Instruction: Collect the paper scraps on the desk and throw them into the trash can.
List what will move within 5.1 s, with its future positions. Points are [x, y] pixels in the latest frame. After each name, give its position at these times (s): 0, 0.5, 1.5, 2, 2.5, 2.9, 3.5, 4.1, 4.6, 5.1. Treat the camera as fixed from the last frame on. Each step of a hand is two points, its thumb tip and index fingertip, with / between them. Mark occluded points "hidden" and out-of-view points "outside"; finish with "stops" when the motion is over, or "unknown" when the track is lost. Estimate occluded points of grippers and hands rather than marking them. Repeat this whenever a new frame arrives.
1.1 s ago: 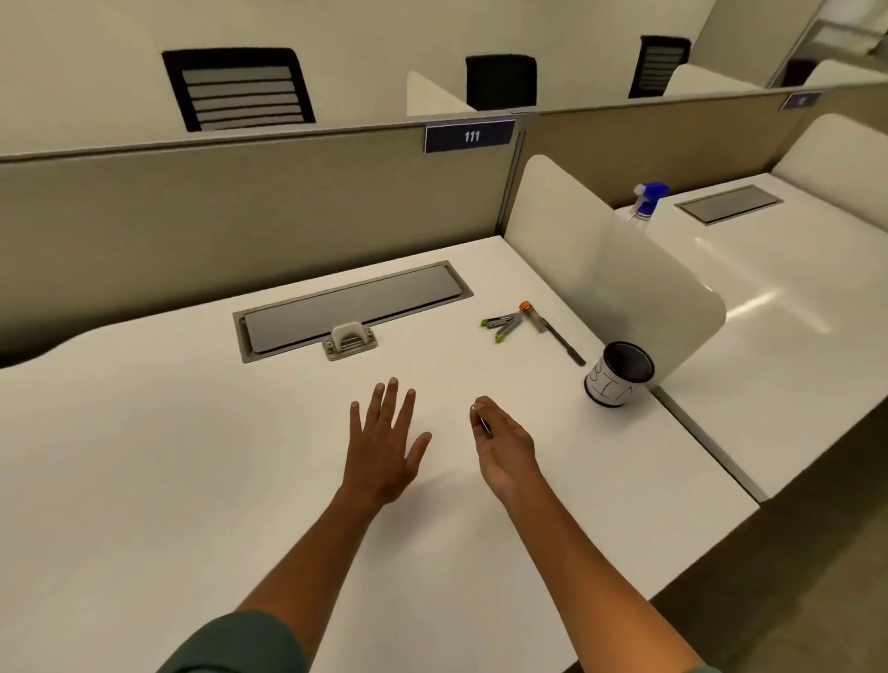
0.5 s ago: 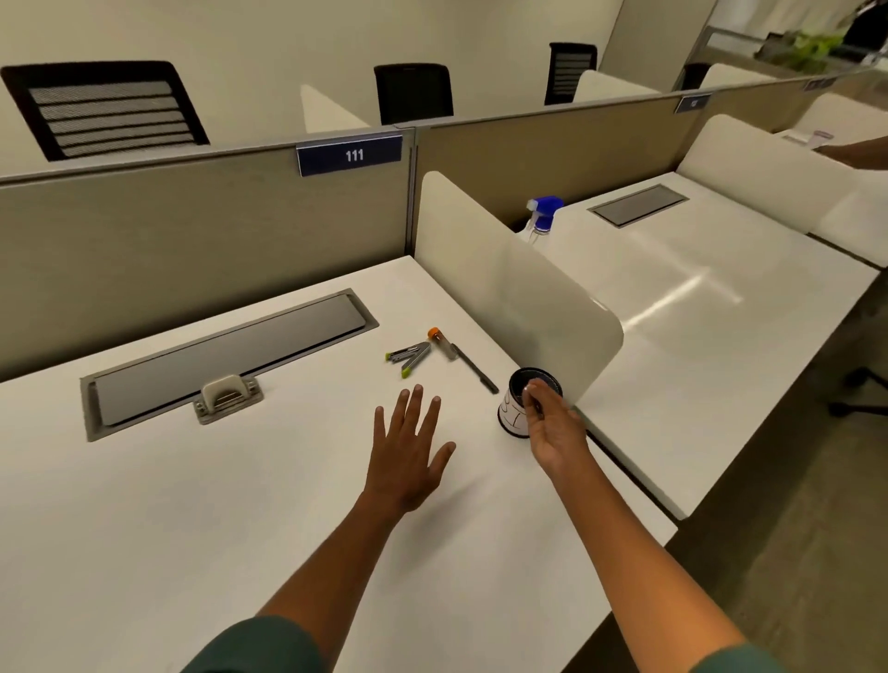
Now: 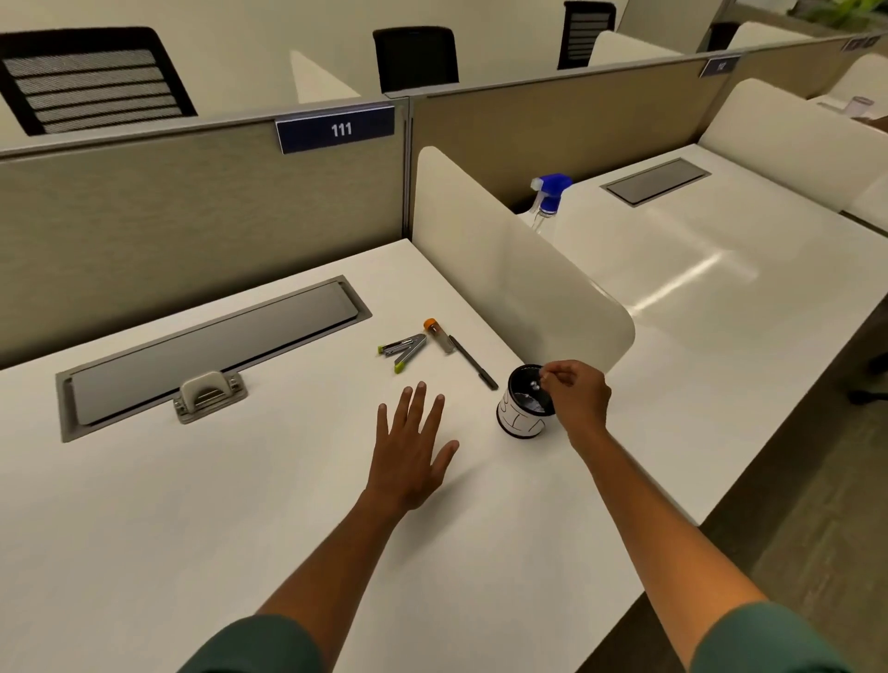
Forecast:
left hand: [451, 440]/[437, 396] [418, 447]/[401, 402] [139, 599]/[106, 539] outside/[16, 663] outside/[16, 667] outside/[15, 666] outside/[15, 665] outside/[13, 667] outside/[12, 666] outside/[17, 665]
right hand: [547, 377]/[544, 371] [523, 383]/[525, 373] [185, 559]/[219, 473] [154, 655]/[178, 577] outside outside outside outside outside outside

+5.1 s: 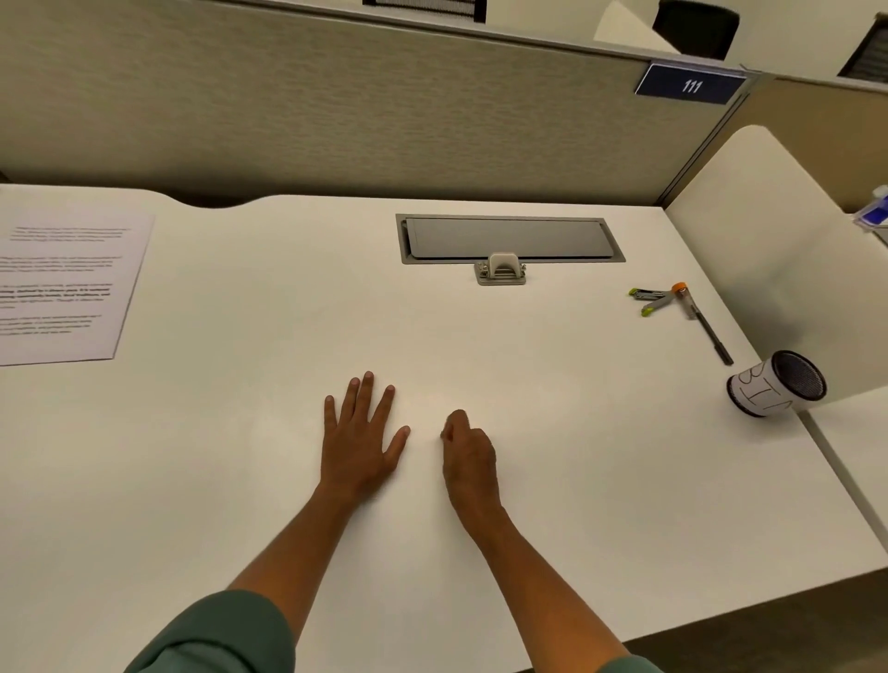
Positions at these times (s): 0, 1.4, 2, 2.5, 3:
tiny paper scrap: hidden [677, 355] [854, 357] [811, 370] hidden
left hand: [402, 428]/[386, 388] [543, 379]/[517, 343] [700, 361]/[662, 321] [698, 357]/[658, 320] [667, 353]/[622, 317]
right hand: [457, 438]/[450, 437] [692, 363]/[685, 356] [876, 360]/[869, 359] [828, 366]/[838, 367] [828, 372]/[813, 368]

